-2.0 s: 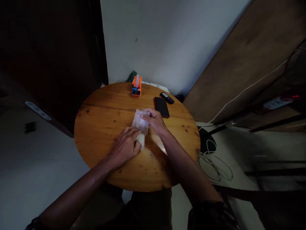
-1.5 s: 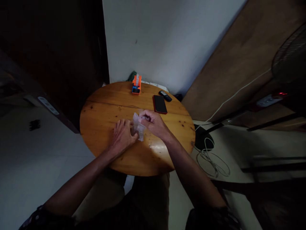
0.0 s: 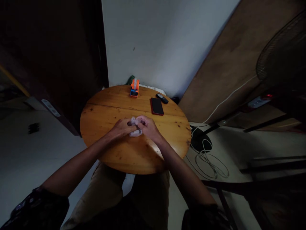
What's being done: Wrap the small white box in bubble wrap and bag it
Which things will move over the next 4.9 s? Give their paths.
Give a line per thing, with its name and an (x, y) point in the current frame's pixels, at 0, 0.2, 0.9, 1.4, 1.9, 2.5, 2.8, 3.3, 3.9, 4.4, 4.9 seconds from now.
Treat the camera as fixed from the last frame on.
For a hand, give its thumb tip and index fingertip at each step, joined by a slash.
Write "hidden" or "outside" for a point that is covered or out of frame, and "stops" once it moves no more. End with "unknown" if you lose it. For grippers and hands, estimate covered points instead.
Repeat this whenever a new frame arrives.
small white box with red logo: (135, 131) (135, 129) (135, 129) (135, 128) (134, 128) (135, 127) (135, 127) (135, 127) (134, 126) stops
left hand: (136, 127)/(134, 128) (136, 124)/(133, 125) (135, 123)/(136, 120) (134, 123)/(133, 115) (134, 123)/(133, 114) (135, 125)/(133, 113) (135, 124)/(133, 113) (135, 124)/(134, 113) (135, 122)/(133, 113) (135, 120)/(132, 115) (135, 120)/(134, 120)
right hand: (135, 122)/(135, 124) (134, 119)/(134, 120) (134, 127)/(135, 112) (134, 124)/(138, 110) (135, 124)/(138, 111) (137, 116)/(138, 111) (138, 115)/(140, 110) (137, 114)/(139, 110) (136, 117)/(136, 111) (136, 121)/(133, 116) (135, 123)/(132, 124)

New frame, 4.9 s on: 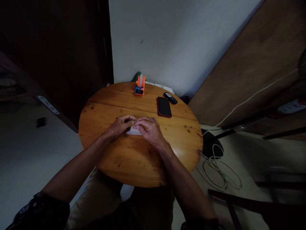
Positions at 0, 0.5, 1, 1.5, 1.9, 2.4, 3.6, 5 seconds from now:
right hand: (138, 125)/(134, 126) (139, 128)/(134, 129) (140, 129)/(137, 121) (139, 130)/(136, 122) (142, 127)/(138, 120) (136, 126)/(135, 123) (138, 124)/(135, 126) (144, 123)/(140, 120)

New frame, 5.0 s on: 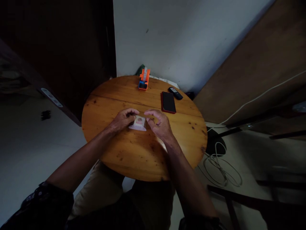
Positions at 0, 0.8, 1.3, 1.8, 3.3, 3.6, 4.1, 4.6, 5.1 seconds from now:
bubble wrap sheet: (139, 123) (140, 122) (143, 117) (142, 119) (142, 118) (143, 119) (141, 128) (139, 126) (139, 126)
small white box with red logo: (139, 122) (140, 123) (142, 124) (139, 127) (140, 126) (140, 126) (140, 126) (153, 119) (180, 128)
left hand: (137, 117)/(138, 114) (142, 124)/(140, 108) (142, 124)/(140, 105) (137, 118)/(140, 112) (125, 109)/(122, 101) (133, 111)/(134, 107) (130, 136)/(131, 139) (145, 148)/(141, 122) (149, 153)/(147, 130)
right hand: (148, 118)/(144, 115) (148, 113)/(145, 114) (150, 93)/(149, 96) (158, 90)/(156, 93) (159, 112)/(159, 106) (153, 116)/(151, 115) (147, 125)/(148, 124) (152, 126)/(151, 117) (170, 125)/(169, 114)

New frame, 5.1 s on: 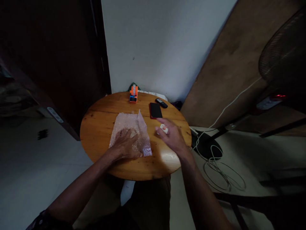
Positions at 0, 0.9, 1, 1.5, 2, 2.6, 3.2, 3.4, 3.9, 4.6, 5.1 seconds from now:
small white box with red logo: (164, 130) (163, 130) (163, 130) (163, 130) (163, 130) (163, 130) (163, 130) (163, 130) (162, 130) (132, 128) (139, 131)
left hand: (141, 156)/(138, 136) (130, 150)/(127, 133) (130, 150)/(128, 134) (140, 144)/(138, 130) (141, 149)/(139, 133) (141, 150)/(138, 134) (143, 149)/(142, 131) (141, 149)/(142, 131) (141, 150)/(141, 132) (141, 149)/(142, 132) (129, 145)/(132, 129)
right hand: (155, 128)/(153, 119) (142, 131)/(140, 126) (142, 132)/(140, 126) (141, 132)/(140, 126) (141, 131)/(139, 127) (141, 130)/(139, 126) (144, 130)/(141, 125) (143, 130)/(140, 125) (157, 133)/(161, 121) (130, 126)/(132, 126) (135, 132)/(137, 128)

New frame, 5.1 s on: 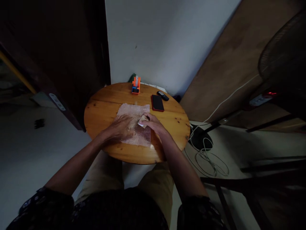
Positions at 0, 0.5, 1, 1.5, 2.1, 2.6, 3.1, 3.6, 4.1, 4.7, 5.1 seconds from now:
bubble wrap sheet: (133, 125) (133, 124) (131, 124) (132, 124) (133, 123) (137, 118) (137, 117) (138, 118) (138, 118) (138, 116) (135, 117)
small white box with red logo: (143, 121) (141, 121) (134, 123) (135, 123) (135, 122) (136, 121) (138, 122) (137, 123) (137, 123) (135, 124) (133, 124)
left hand: (134, 134)/(136, 120) (132, 138)/(132, 118) (132, 137)/(132, 117) (132, 137)/(131, 117) (126, 141)/(129, 137) (131, 122)/(130, 124) (135, 121)/(131, 122) (135, 121)/(131, 123) (133, 121)/(132, 120) (134, 120)/(133, 118) (121, 121)/(123, 117)
right hand: (139, 122)/(141, 118) (139, 126)/(140, 118) (136, 129)/(136, 120) (136, 129)/(136, 120) (137, 129)/(136, 120) (145, 120)/(140, 116) (142, 123)/(143, 122) (142, 122)/(144, 124) (142, 122)/(144, 122) (136, 127)/(132, 125) (134, 128)/(130, 123)

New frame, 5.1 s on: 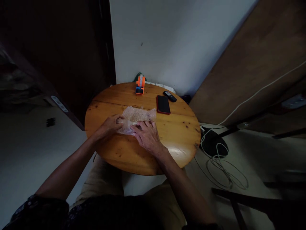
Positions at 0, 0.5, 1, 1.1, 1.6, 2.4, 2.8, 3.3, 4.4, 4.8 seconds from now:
bubble wrap sheet: (136, 120) (135, 120) (136, 120) (138, 119) (142, 118) (145, 122) (142, 119) (140, 118) (141, 121) (140, 126)
left hand: (122, 124)/(124, 119) (118, 124)/(115, 120) (122, 124)/(120, 125) (126, 123)/(124, 123) (136, 127)/(138, 128) (137, 127)/(140, 127) (139, 128)/(142, 127) (139, 128)/(141, 128) (138, 130)/(142, 118) (138, 130)/(142, 117)
right hand: (134, 133)/(131, 127) (134, 132)/(130, 127) (134, 131)/(131, 127) (133, 131)/(131, 128) (141, 132)/(136, 127) (150, 130)/(158, 122) (146, 127)/(151, 117) unknown

